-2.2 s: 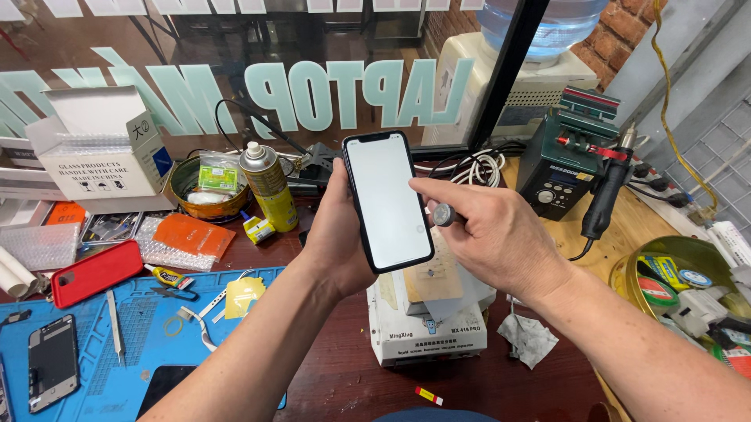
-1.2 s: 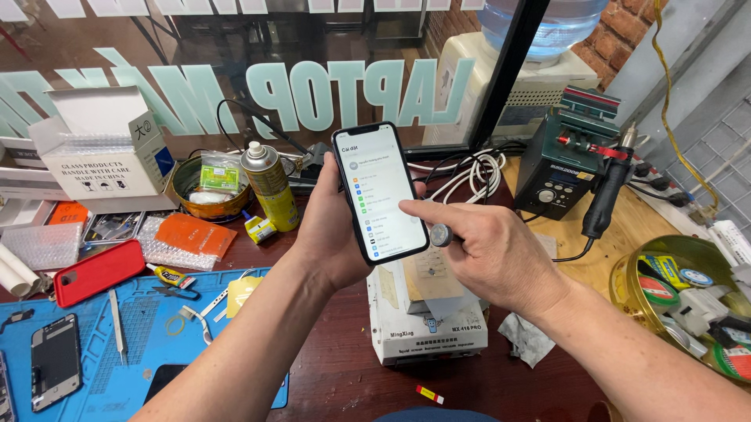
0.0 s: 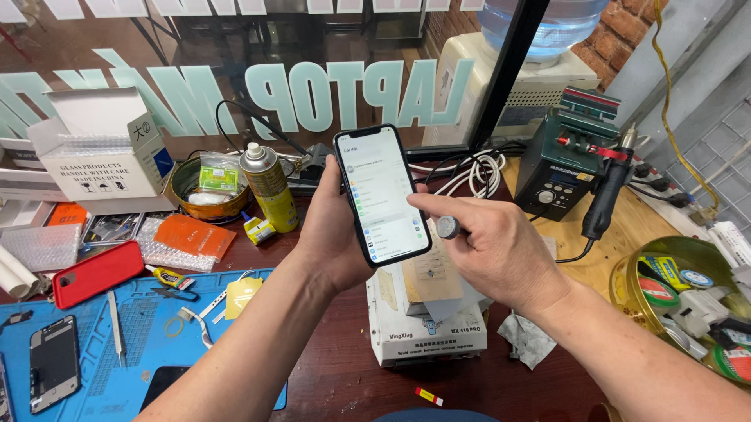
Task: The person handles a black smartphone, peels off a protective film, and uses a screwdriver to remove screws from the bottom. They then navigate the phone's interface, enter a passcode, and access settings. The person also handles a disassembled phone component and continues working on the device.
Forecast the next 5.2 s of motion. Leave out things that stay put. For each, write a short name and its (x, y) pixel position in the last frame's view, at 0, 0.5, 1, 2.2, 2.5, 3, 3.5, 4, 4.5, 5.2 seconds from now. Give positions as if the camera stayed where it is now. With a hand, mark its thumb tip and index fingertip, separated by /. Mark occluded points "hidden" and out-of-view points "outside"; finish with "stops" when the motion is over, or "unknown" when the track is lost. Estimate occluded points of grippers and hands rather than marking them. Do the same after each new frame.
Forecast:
black smartphone: (383, 195) (384, 196) (401, 213) (378, 190) (380, 188) (391, 199) (381, 191) (385, 196) stops
gray screwdriver with round cap: (448, 227) (441, 241) (405, 188) (445, 231) (453, 230) (442, 195) (444, 227) (438, 216) (441, 211) (439, 207)
left hand: (330, 151)/(406, 164) (332, 151)/(406, 160) (355, 161)/(418, 172) (327, 143)/(406, 158) (328, 144)/(405, 159) (340, 148)/(419, 162) (329, 147)/(407, 158) (335, 150)/(407, 164) stops
right hand: (451, 233)/(411, 199) (445, 248)/(401, 206) (415, 195)/(379, 147) (449, 239)/(408, 204) (438, 238)/(411, 203) (439, 212)/(411, 175) (443, 234)/(401, 205) (436, 228)/(402, 197) (435, 220)/(405, 188) (442, 221)/(404, 180)

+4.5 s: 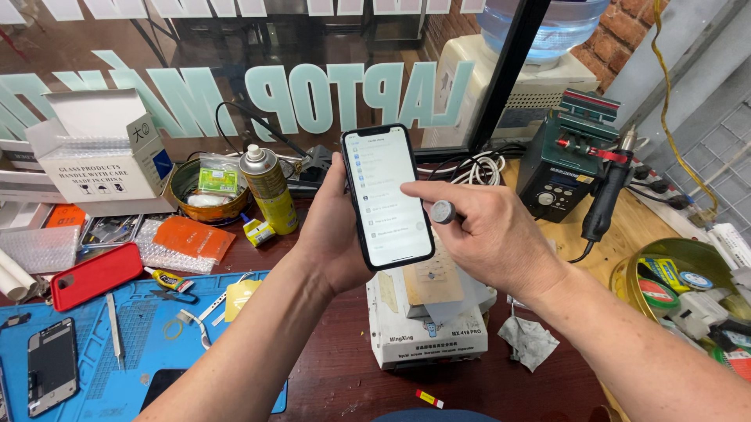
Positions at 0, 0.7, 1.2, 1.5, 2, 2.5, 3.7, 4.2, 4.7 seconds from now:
black smartphone: (387, 197) (389, 198) (390, 201) (391, 203) (389, 204) (384, 202) (400, 213) (383, 199) (401, 215)
gray screwdriver with round cap: (444, 212) (442, 208) (435, 220) (433, 217) (454, 215) (461, 240) (408, 187) (442, 236) (414, 193)
left hand: (338, 149)/(410, 161) (339, 151)/(412, 163) (340, 154)/(409, 167) (342, 156)/(412, 169) (339, 157)/(413, 171) (335, 157)/(409, 173) (357, 162)/(420, 175) (331, 153)/(407, 167) (356, 161)/(420, 174)
right hand: (438, 221)/(408, 189) (445, 222)/(407, 181) (442, 232)/(402, 189) (443, 229)/(401, 189) (439, 219)/(429, 181) (434, 234)/(416, 212) (415, 193)/(375, 146) (434, 242)/(402, 208) (423, 207)/(383, 148)

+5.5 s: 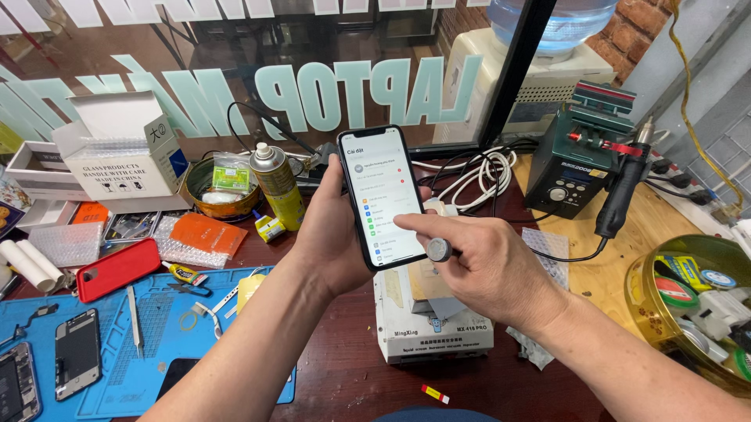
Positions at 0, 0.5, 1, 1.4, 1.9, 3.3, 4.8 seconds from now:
black smartphone: (384, 197) (388, 199) (389, 197) (382, 193) (382, 194) (382, 193) (429, 208)
gray screwdriver with round cap: (440, 250) (442, 225) (441, 216) (441, 238) (442, 237) (442, 240) (506, 180)
left hand: (331, 151)/(410, 164) (336, 151)/(409, 164) (340, 149)/(412, 164) (328, 150)/(405, 158) (326, 152)/(403, 158) (328, 149)/(404, 157) (388, 208)/(395, 215)
right hand: (446, 257)/(400, 221) (435, 231)/(405, 198) (434, 227)/(402, 195) (433, 242)/(398, 215) (432, 238)/(404, 213) (403, 266)/(408, 178) (470, 184)/(447, 192)

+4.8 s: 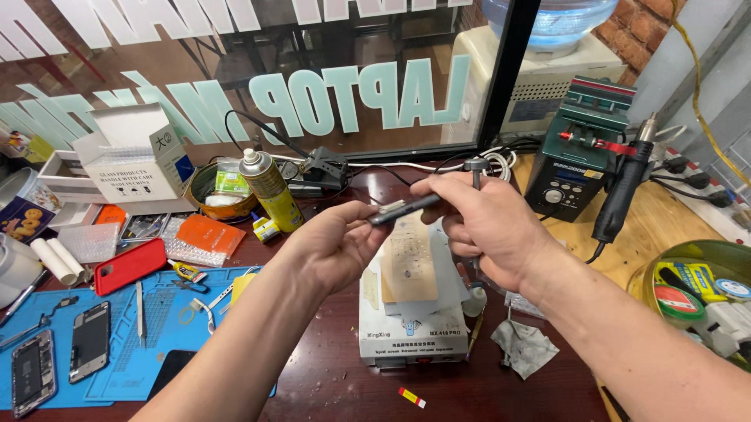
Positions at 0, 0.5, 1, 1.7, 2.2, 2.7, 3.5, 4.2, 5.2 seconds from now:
black smartphone: (406, 209) (326, 217) (246, 266) (175, 276) (59, 260) outside outside outside outside
gray screwdriver with round cap: (476, 182) (401, 198) (316, 259) (253, 265) (180, 233) (77, 225) (36, 240) (62, 265) (65, 268)
round magnet covered in screws: hidden hidden outside outside outside outside outside (31, 352) outside
slim silver screwdriver: (21, 336) (21, 336) (21, 336) (21, 336) (21, 336) (21, 336) (71, 332) (102, 329) (17, 336)
left hand: (369, 208)/(377, 215) (334, 226)/(348, 239) (278, 265)/(292, 269) (210, 282)/(225, 276) (113, 276)/(112, 247) (30, 255)/(47, 238) (46, 300)/(58, 258) (42, 358)/(29, 364) outside
right hand: (439, 185)/(419, 193) (364, 183)/(349, 201) (280, 265)/(283, 260) (224, 273)/(228, 283) (153, 236)/(164, 245) (53, 243)/(63, 223) (17, 257)/(28, 248) (39, 283)/(53, 278) (47, 285)/(58, 279)

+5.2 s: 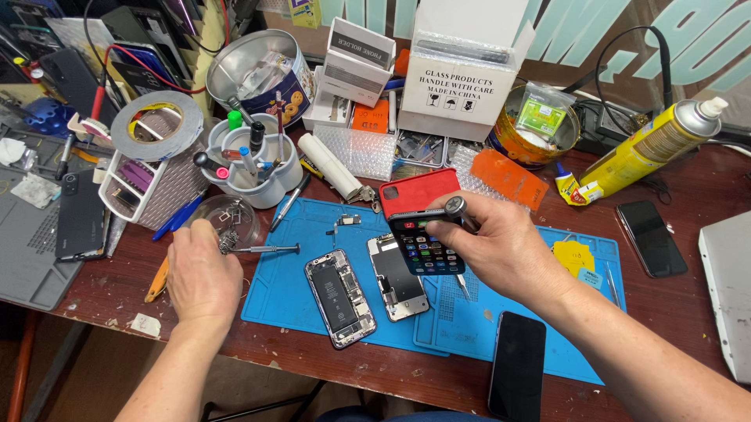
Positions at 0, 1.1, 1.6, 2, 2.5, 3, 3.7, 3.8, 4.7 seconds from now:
black smartphone: (427, 244) (448, 247) (626, 311) (645, 346) (662, 364) stops
gray screwdriver with round cap: (459, 212) (480, 219) (689, 280) (654, 293) (659, 277) outside outside outside outside
round magnet covered in screws: (225, 240) (271, 179) (493, 196) (674, 215) outside outside outside outside outside
slim silver screwdriver: (265, 249) (312, 214) stops
left hand: (226, 257)/(212, 241) (270, 182)/(271, 168) (467, 194)/(469, 186) (614, 221)/(594, 186) (697, 238)/(682, 203) (750, 247)/(736, 208) outside outside outside
right hand: (434, 227)/(431, 220) (451, 232)/(448, 226) (645, 278)/(640, 282) (632, 303)/(629, 296) (644, 283)/(647, 284) outside outside outside outside

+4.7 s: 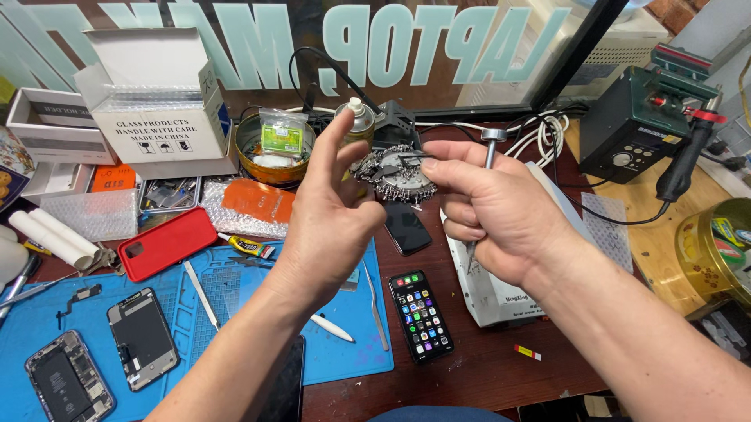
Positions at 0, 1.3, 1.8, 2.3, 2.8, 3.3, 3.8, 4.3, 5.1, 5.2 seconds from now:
gray screwdriver with round cap: (489, 157) (487, 161) (496, 152) (507, 149) (512, 147) (515, 137) (513, 133) (476, 113) (466, 119) (471, 116)
round magnet covered in screws: (399, 173) (412, 178) (411, 163) (419, 160) (421, 159) (409, 161) (400, 142) (401, 159) (402, 176) (402, 173)
left hand: (377, 208)/(351, 112) (394, 171)/(402, 165) (397, 161)/(402, 144) (389, 151)/(414, 145) (383, 149)/(408, 145) (406, 173)/(401, 141) (400, 158)/(395, 124) (398, 173)/(402, 136) (399, 187)/(399, 157) (401, 183)/(401, 154)
right hand: (434, 167)/(428, 154) (437, 170)/(430, 145) (443, 161)/(440, 121) (447, 157)/(440, 126) (450, 154)/(444, 124) (446, 151)/(451, 119) (446, 142)/(443, 125) (424, 144)/(422, 134) (435, 168)/(428, 163) (436, 168)/(427, 158)

